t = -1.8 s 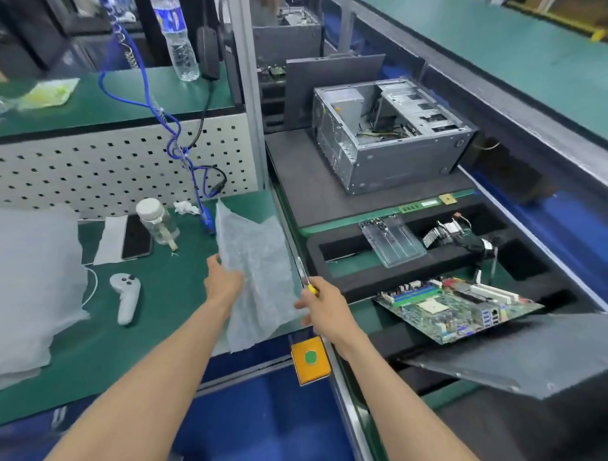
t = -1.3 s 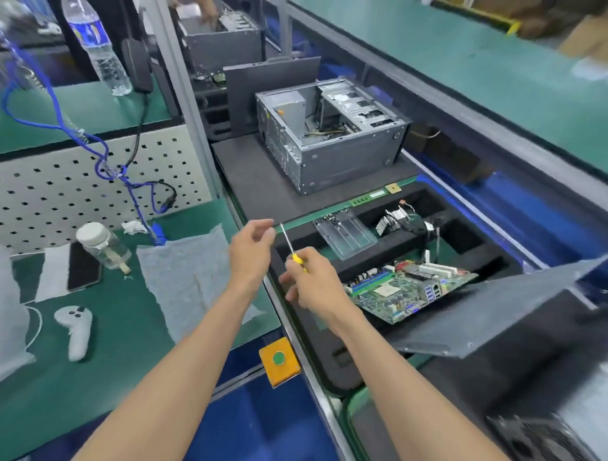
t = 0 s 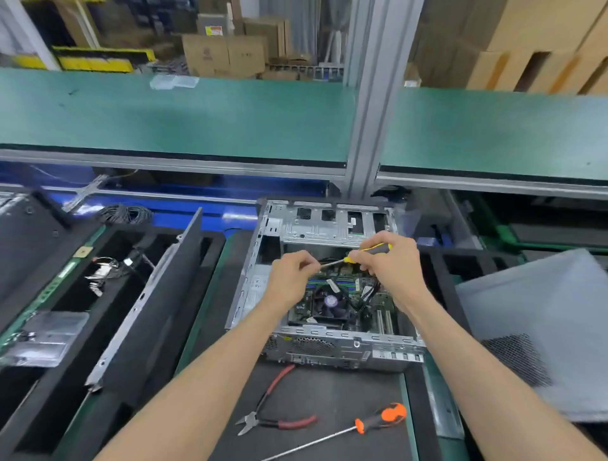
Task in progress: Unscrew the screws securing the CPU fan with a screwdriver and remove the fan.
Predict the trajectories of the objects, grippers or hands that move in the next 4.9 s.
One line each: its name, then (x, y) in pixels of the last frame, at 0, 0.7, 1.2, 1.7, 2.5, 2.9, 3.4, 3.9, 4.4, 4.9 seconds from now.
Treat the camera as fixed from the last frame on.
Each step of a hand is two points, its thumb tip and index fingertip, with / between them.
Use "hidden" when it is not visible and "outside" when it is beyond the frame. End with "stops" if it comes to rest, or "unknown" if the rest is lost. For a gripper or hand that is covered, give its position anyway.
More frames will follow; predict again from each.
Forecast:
yellow-handled screwdriver: (351, 259) (373, 267) (365, 267) (366, 266) (358, 270) (357, 271) (362, 278) (361, 280) (358, 257) (355, 263)
left hand: (316, 263)/(319, 269) (349, 287)/(339, 289) (343, 295)/(353, 284) (341, 295)/(350, 286) (336, 297)/(348, 284) stops
right hand: (351, 255)/(361, 250) (364, 263)/(371, 255) (364, 269)/(366, 261) (356, 266)/(363, 260) (360, 268)/(362, 268) (357, 262)/(368, 262) (365, 265)/(372, 268) (366, 271)/(372, 272) (345, 258)/(357, 253) (355, 265)/(357, 262)

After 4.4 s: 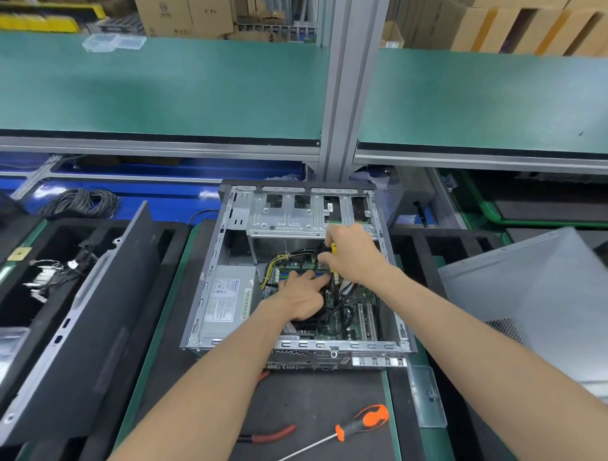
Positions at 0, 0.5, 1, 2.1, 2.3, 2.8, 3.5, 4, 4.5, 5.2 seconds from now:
yellow-handled screwdriver: (334, 253) (330, 261) (333, 262) (340, 259) (332, 270) (331, 270) (333, 264) (334, 268) (337, 265) (331, 264)
left hand: (311, 296)/(325, 275) (310, 296)/(325, 277) (310, 297)/(327, 274) (310, 297)/(327, 276) (310, 297)/(325, 278) (310, 296)/(325, 278) (311, 296)/(326, 277) (323, 307)/(325, 276) (313, 330)/(315, 285) (318, 332)/(317, 276)
right hand: (320, 254)/(333, 248) (331, 263)/(333, 259) (327, 265)/(335, 258) (323, 259)/(337, 249) (332, 266)/(335, 269) (338, 271)/(337, 276) (336, 267)/(333, 263) (344, 269)/(333, 268) (341, 267)/(332, 273) (319, 267)/(323, 255)

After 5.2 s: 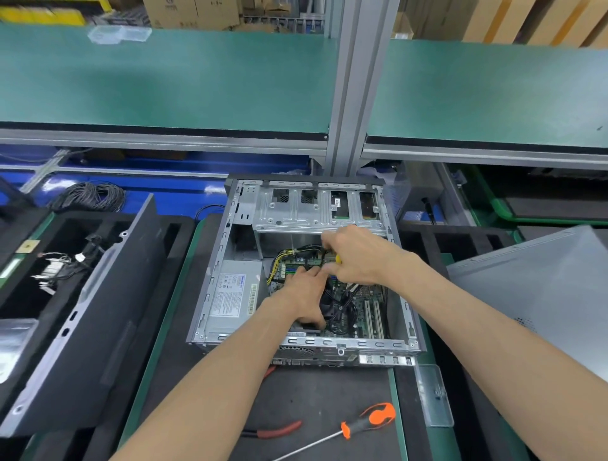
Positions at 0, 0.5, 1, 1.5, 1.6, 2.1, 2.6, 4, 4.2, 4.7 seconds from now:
yellow-handled screwdriver: (338, 260) (338, 260) (338, 260) (345, 263) (344, 261) (341, 261) (347, 259) (333, 265) (345, 257) (348, 272)
right hand: (327, 263)/(330, 251) (332, 264)/(333, 254) (328, 266)/(333, 255) (341, 264)/(341, 259) (334, 256)/(353, 257) (330, 259)/(346, 255) (339, 261)/(343, 255) (329, 266)/(323, 261) (339, 261)/(326, 247) (346, 268)/(339, 274)

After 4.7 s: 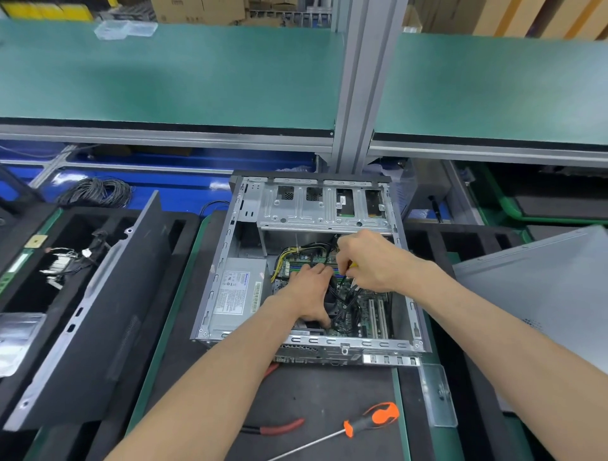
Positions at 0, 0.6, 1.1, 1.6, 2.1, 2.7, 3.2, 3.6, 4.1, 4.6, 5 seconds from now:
yellow-handled screwdriver: (352, 271) (363, 283) (362, 286) hidden hidden (346, 290) hidden hidden hidden hidden hidden
left hand: (331, 328)/(329, 273) (348, 331)/(338, 277) (346, 333)/(337, 282) (348, 333)/(339, 284) (341, 296)/(349, 294) (356, 297)/(351, 296) (350, 304)/(355, 304) (357, 305)/(358, 299) (329, 324)/(342, 273) (332, 325)/(334, 288) (324, 303)/(326, 282)
right hand: (351, 267)/(344, 273) (365, 289)/(357, 288) (362, 289)/(356, 288) (340, 277)/(346, 280) (326, 270)/(328, 264) (340, 287)/(340, 276) (339, 280)/(346, 271) (353, 295)/(354, 287) (355, 288)/(358, 286) (338, 289)/(342, 282) (326, 303)/(323, 298)

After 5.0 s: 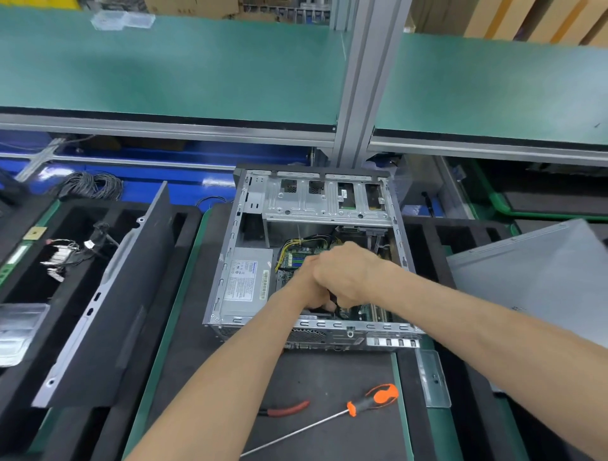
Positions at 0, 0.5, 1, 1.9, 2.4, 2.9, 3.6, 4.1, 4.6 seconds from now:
left hand: (327, 291)/(328, 271) (321, 302)/(329, 279) (329, 313)/(331, 271) (327, 310)/(331, 269) (328, 309)/(332, 271) (327, 312)/(328, 281) (327, 311)/(330, 271) (327, 312)/(329, 271) (337, 313)/(321, 261)
right hand: (332, 289)/(330, 284) (347, 287)/(345, 285) (348, 268)/(353, 263) (360, 276)/(358, 268) (348, 277)/(351, 274) (342, 278)/(337, 272) (355, 274)/(359, 278) (362, 279)/(363, 280) (372, 236)/(363, 235)

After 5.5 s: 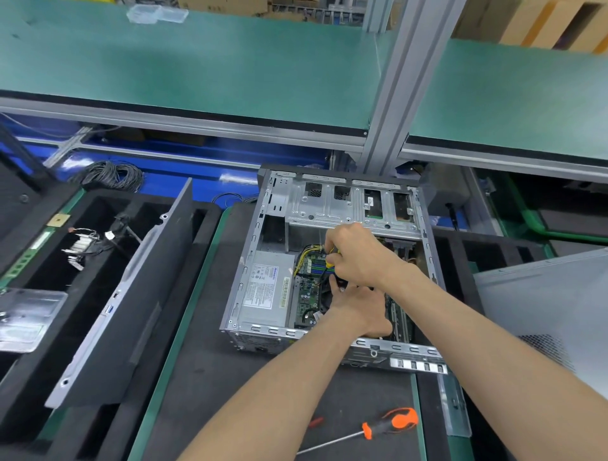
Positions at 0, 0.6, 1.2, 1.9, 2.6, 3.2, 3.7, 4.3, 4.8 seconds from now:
yellow-handled screwdriver: (331, 263) (297, 268) (322, 246) hidden hidden hidden hidden hidden hidden
left hand: (373, 320)/(369, 302) (372, 316)/(369, 317) (321, 245)/(333, 223) (328, 241)/(331, 239) (336, 240)/(314, 247) (338, 234)/(305, 251) (306, 233)/(301, 245) (332, 233)/(318, 245) (333, 228)/(323, 245)
right hand: (332, 251)/(333, 253) (323, 262)/(320, 267) (313, 255)/(314, 242) (322, 258)/(325, 263) (322, 259)/(324, 265) (309, 261)/(317, 265) (301, 264)/(308, 264) (322, 262)/(330, 268) (328, 265)/(334, 272)

